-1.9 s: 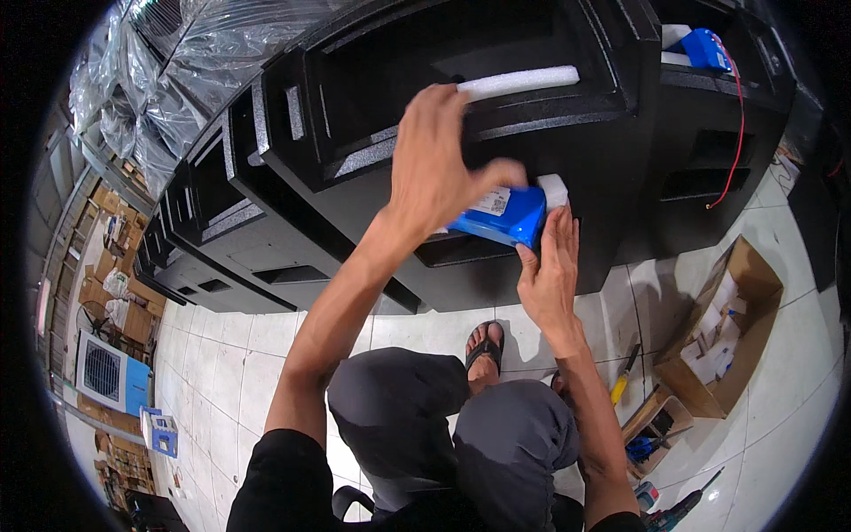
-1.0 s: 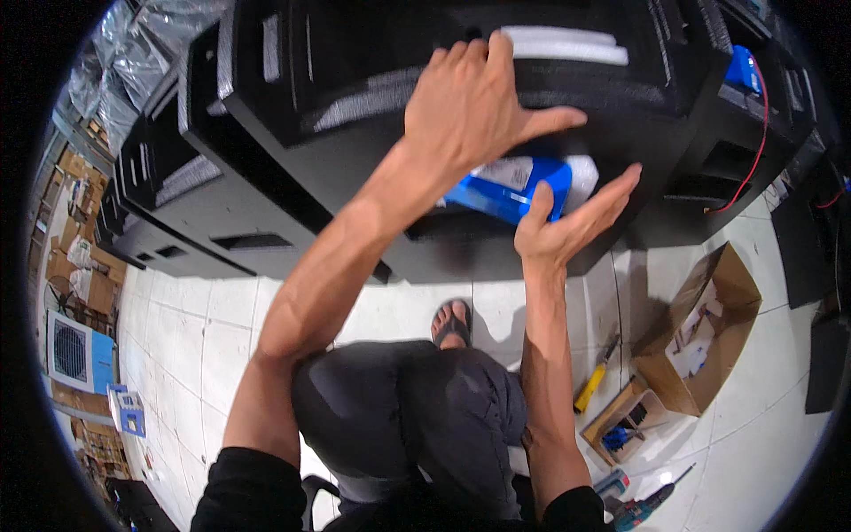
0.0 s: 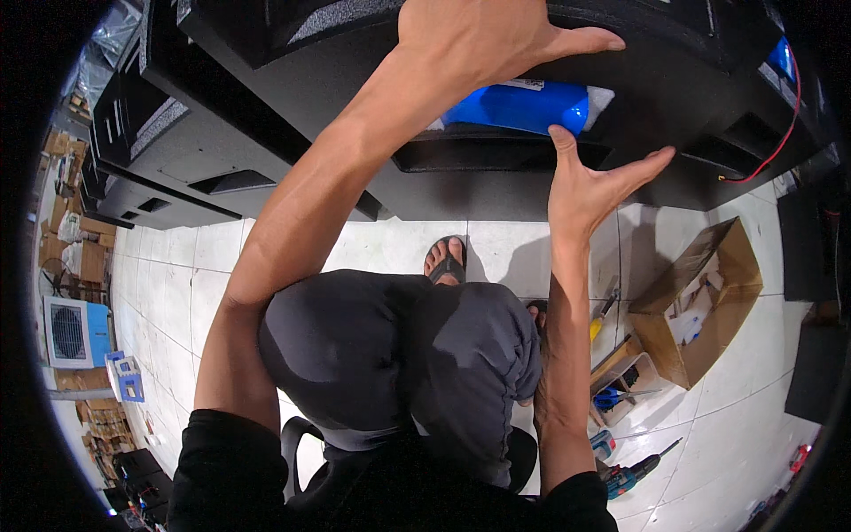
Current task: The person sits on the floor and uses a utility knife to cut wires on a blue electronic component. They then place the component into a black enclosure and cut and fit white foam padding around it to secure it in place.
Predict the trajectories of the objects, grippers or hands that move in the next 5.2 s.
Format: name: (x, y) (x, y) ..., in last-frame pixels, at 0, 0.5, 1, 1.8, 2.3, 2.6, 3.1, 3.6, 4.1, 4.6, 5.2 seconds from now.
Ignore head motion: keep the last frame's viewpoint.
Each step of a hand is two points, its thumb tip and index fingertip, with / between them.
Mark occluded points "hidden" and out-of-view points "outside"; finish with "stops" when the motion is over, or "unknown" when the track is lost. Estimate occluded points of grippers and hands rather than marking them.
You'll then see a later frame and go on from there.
small white foam pad: (435, 124) (435, 124) (435, 124) (435, 124) (420, 98) (414, 106) (416, 102) (415, 96) (415, 107) stops
left hand: (604, 42)/outside (601, 44)/outside (599, 39)/outside (612, 37)/outside (491, 149)/(500, 101) (485, 120)/(494, 84) (480, 115)/(489, 74) (482, 117)/(492, 72) (492, 117)/(500, 83) (491, 117)/(502, 72) (505, 135)/(516, 83)
right hand: (556, 128)/(646, 146) (554, 121)/(565, 116) (558, 95)/(547, 108) (457, 84)/(477, 110) (523, 131)/(529, 84) (529, 114)/(531, 85) (528, 115)/(528, 80) (523, 117)/(524, 75) (535, 119)/(536, 90) (542, 153)/(552, 112) (602, 97)/(680, 96)

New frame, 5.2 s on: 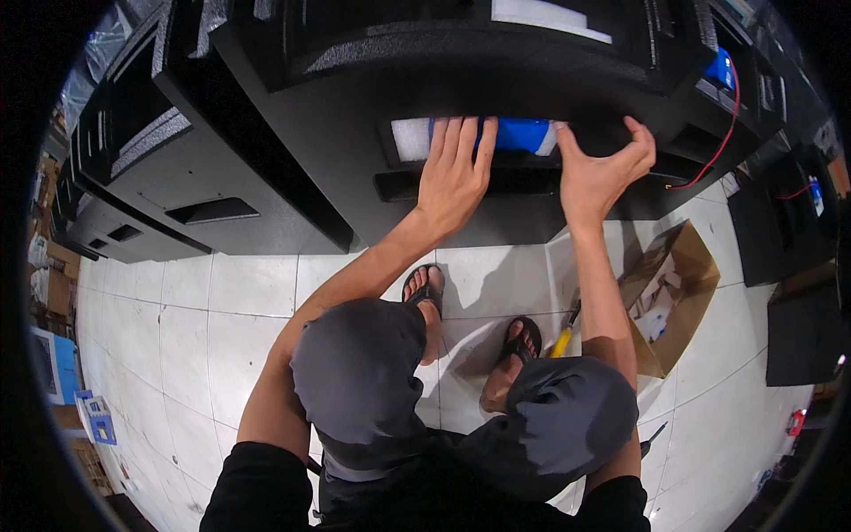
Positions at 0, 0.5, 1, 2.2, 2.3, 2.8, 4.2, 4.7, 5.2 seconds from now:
white foam sheet: (540, 13) (540, 13) (540, 13) (547, 28) (538, 15) (604, 146) (513, 243) (526, 255) (519, 291)
yellow utility knife: (564, 338) (564, 338) (564, 338) (564, 338) (564, 338) (564, 338) (564, 338) (584, 326) (548, 317)
left hand: (478, 164)/(491, 118) (475, 163)/(494, 117) (452, 192)/(440, 147) (465, 213)/(464, 164) (464, 213)/(462, 166) (482, 233)/(482, 198) (509, 264)/(505, 247) (523, 270)/(521, 250) (514, 298)/(518, 278)
right hand: (563, 127)/(629, 121) (584, 138)/(641, 124) (548, 174)/(563, 145) (551, 37)/(545, 6) (547, 20)/outside (632, 144)/(625, 155) (545, 354)/(557, 349) (573, 342)/(572, 335) (538, 335)/(549, 327)

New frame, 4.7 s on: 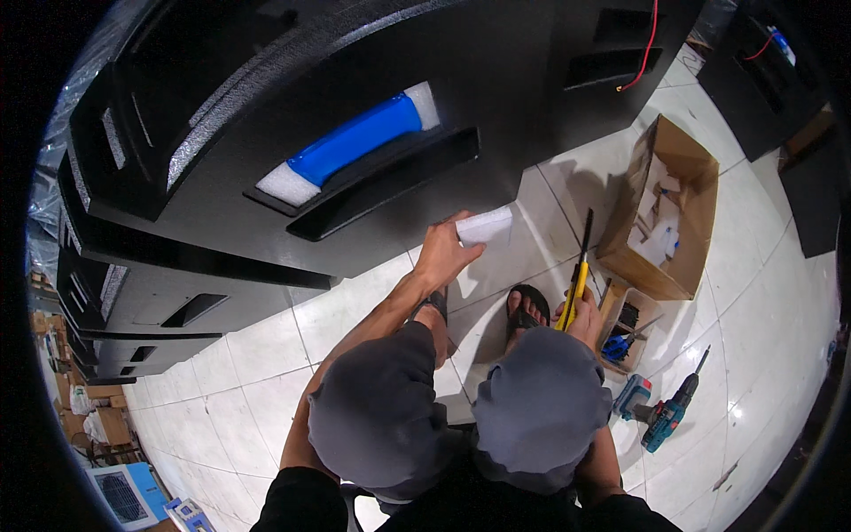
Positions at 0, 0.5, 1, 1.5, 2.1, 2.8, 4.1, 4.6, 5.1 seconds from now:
white foam sheet: (484, 227) (500, 262) (496, 266) (495, 265) (492, 264) (496, 266) (493, 269) (495, 267) (492, 243)
yellow utility knife: (580, 274) (535, 281) (524, 284) (521, 286) (519, 292) (517, 287) (512, 288) (512, 289) (543, 292)
left hand: (484, 246)/(477, 225) (497, 271)/(494, 249) (499, 273)/(491, 253) (499, 263)/(495, 258) (499, 262)/(492, 254) (512, 260)/(506, 249) (510, 267)/(501, 252) (511, 263)/(500, 252) (504, 236)/(495, 231)
right hand: (573, 296)/(571, 287) (532, 303)/(541, 291) (525, 308)/(535, 295) (522, 310)/(530, 300) (524, 313)/(528, 305) (524, 316)/(529, 305) (518, 312)/(521, 307) (515, 316)/(520, 307) (537, 309)/(543, 305)

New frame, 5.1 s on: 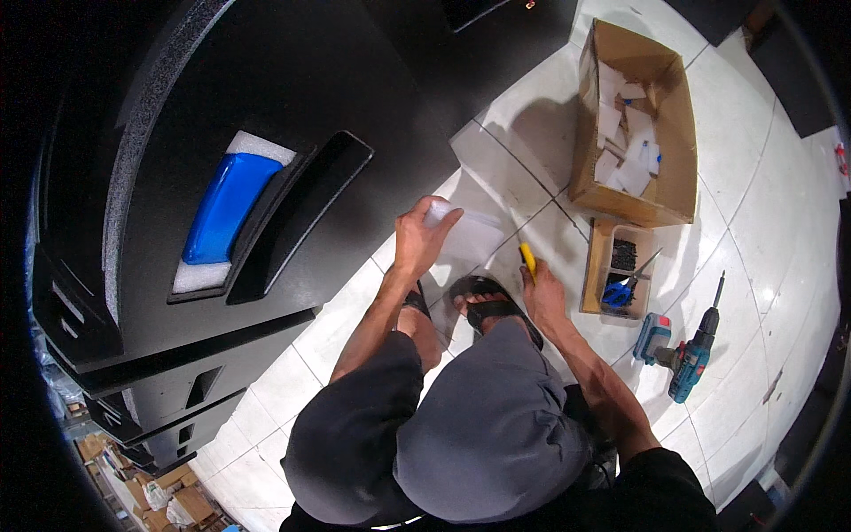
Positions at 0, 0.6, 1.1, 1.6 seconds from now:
white foam sheet: (449, 222) (468, 272) (462, 267) (424, 242)
yellow utility knife: (525, 253) (656, 183) (543, 233) (557, 253)
white foam offcut: (481, 237) (602, 149) (641, 141) hidden
left hand: (457, 213)/(447, 209) (452, 241)/(449, 234) (448, 241)/(445, 233) (400, 251)/(387, 228)
right hand: (524, 272)/(531, 266) (621, 192)/(630, 194) (538, 256)/(550, 254) (556, 268)/(570, 259)

